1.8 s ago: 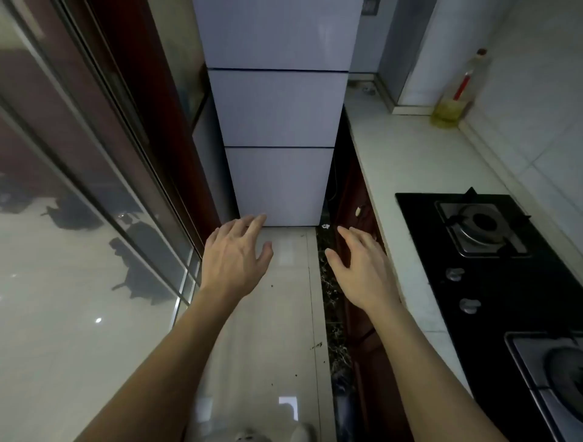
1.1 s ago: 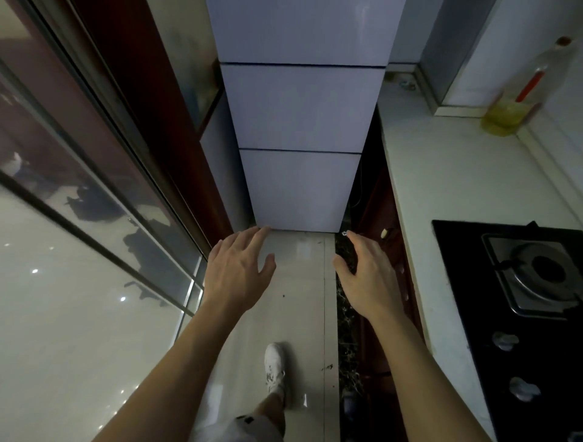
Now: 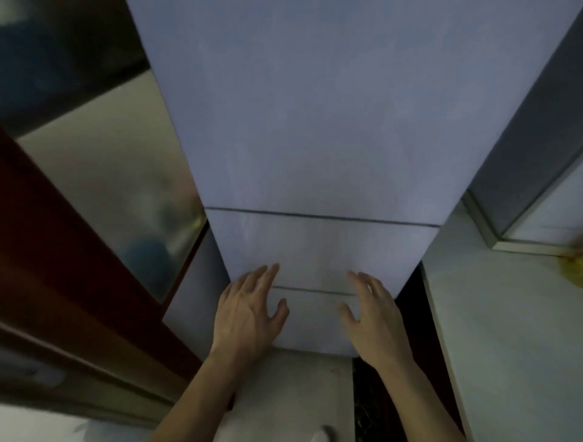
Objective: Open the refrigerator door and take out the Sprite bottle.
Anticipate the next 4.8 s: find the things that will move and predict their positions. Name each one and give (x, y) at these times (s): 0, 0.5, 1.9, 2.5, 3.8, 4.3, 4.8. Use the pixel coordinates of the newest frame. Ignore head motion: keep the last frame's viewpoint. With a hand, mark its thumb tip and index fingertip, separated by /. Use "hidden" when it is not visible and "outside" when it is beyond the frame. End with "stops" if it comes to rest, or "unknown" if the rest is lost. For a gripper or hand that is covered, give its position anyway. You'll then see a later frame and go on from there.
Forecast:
white upper refrigerator door: (337, 105) (337, 105) outside outside outside outside outside
left hand: (284, 302)/(272, 269) (277, 195)/(255, 161) outside (186, 30)/outside unknown
right hand: (341, 305)/(351, 274) (304, 195)/(305, 163) (142, 3)/outside (125, 9)/outside unknown

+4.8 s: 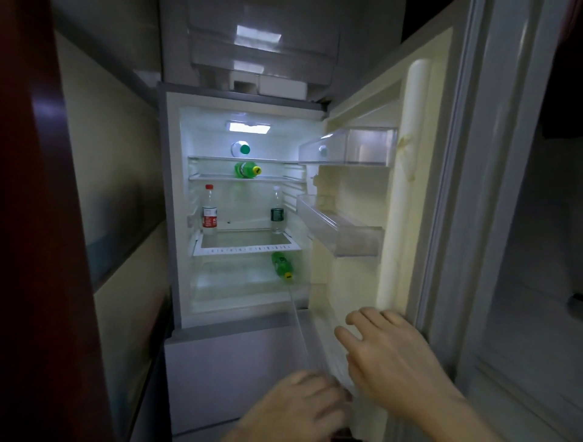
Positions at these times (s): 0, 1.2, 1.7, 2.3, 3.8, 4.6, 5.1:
white upper refrigerator door: (401, 223) (355, 182) stops
green Sprite bottle with yellow cap: (247, 170) (247, 170) (247, 170) (247, 168) (253, 171) (245, 154) (242, 194)
left hand: (362, 396)/(366, 397) (239, 207)/(235, 191) (245, 185)/(241, 167) (262, 174)/(265, 164) (261, 178)/(260, 166) (250, 142)/(248, 137) (248, 168)/(247, 166)
right hand: (362, 362)/(352, 348) (254, 212)/(258, 203) (266, 200)/(269, 190) (270, 193)/(273, 171) (270, 196)/(271, 177) (260, 192)/(271, 174) (254, 226)/(258, 205)

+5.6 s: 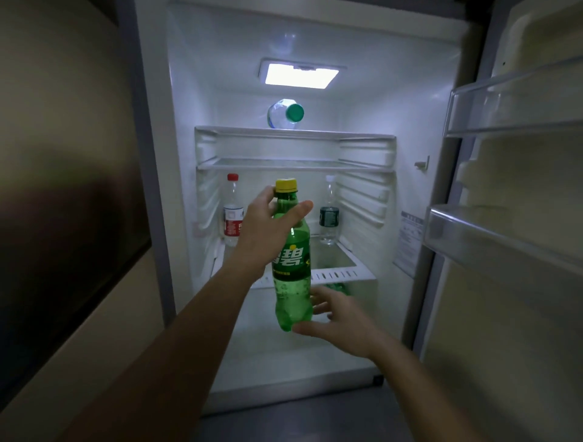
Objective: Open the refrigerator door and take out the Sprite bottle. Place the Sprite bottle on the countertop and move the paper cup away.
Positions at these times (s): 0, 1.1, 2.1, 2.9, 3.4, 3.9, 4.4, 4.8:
green Sprite bottle with yellow cap: (291, 258) outside hidden hidden hidden hidden hidden hidden
left hand: (308, 203)/(297, 200) (444, 353)/(384, 320) unknown
right hand: (292, 330)/(296, 294) outside unknown

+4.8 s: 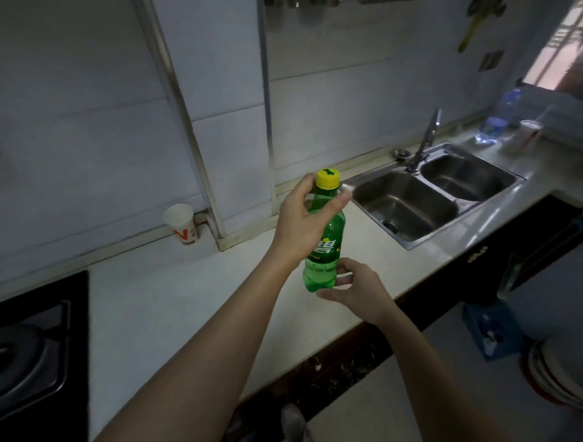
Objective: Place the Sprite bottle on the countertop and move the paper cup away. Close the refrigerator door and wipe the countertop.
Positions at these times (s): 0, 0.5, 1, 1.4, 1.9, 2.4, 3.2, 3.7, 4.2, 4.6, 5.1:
green Sprite bottle with yellow cap: (324, 235) (278, 219) (268, 236) (266, 242) (266, 242) (266, 242) (266, 242) hidden hidden hidden hidden
left hand: (346, 193)/(339, 190) (290, 194)/(281, 190) (282, 222)/(271, 220) (279, 231)/(267, 224) (256, 251)/(239, 223) (218, 196)/(208, 171) (103, 339)/(57, 335) outside unknown
right hand: (316, 293)/(324, 269) (283, 268)/(285, 249) (270, 275)/(274, 264) (269, 278)/(273, 260) (280, 249)/(271, 223) (267, 176)/(254, 153) (148, 285)/(110, 268) outside unknown

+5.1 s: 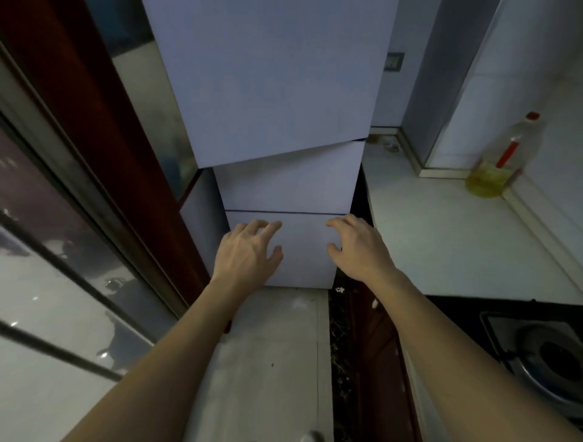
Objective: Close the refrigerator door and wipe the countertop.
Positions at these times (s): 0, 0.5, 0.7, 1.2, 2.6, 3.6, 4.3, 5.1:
white upper refrigerator door: (273, 77) (273, 77) (273, 77) outside (264, 7) hidden hidden hidden
left hand: (280, 246)/(275, 220) (275, 147)/(274, 123) (267, 102)/(265, 65) (245, 98)/(235, 51) (269, 116)/(267, 81) (530, 276)/(576, 254) outside unknown
right hand: (330, 243)/(330, 221) (313, 163)/(315, 146) (302, 100)/(312, 71) (279, 89)/(286, 53) (293, 108)/(298, 75) (555, 294)/outside outside unknown

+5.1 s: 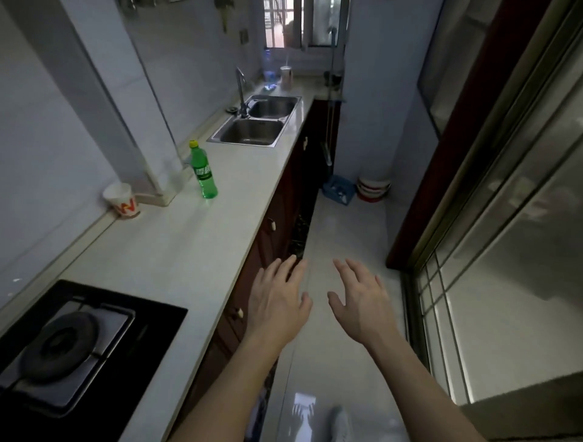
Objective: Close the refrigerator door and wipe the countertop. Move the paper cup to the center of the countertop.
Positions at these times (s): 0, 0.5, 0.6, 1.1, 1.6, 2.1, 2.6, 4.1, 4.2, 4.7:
white paper cup with orange print: (121, 200) (121, 200) (121, 200) (121, 200) (121, 200) (121, 200) (121, 200) (176, 193) (186, 193) (217, 198)
left hand: (306, 291)/(302, 256) (328, 206)/(321, 186) (323, 200)/(316, 181) (280, 166)/(273, 153) (234, 183)/(223, 178) (189, 206)/(170, 206) (139, 199)/(108, 207) (190, 183)/(166, 184) (200, 183)/(177, 183) (231, 187)/(207, 191)
right hand: (330, 293)/(338, 261) (345, 211)/(347, 190) (339, 205)/(341, 186) (296, 157)/(296, 144) (239, 167)/(230, 156) (214, 201)/(196, 196) (180, 221)/(165, 216) (193, 200)/(185, 197) (204, 200)/(195, 198) (231, 207)/(222, 203)

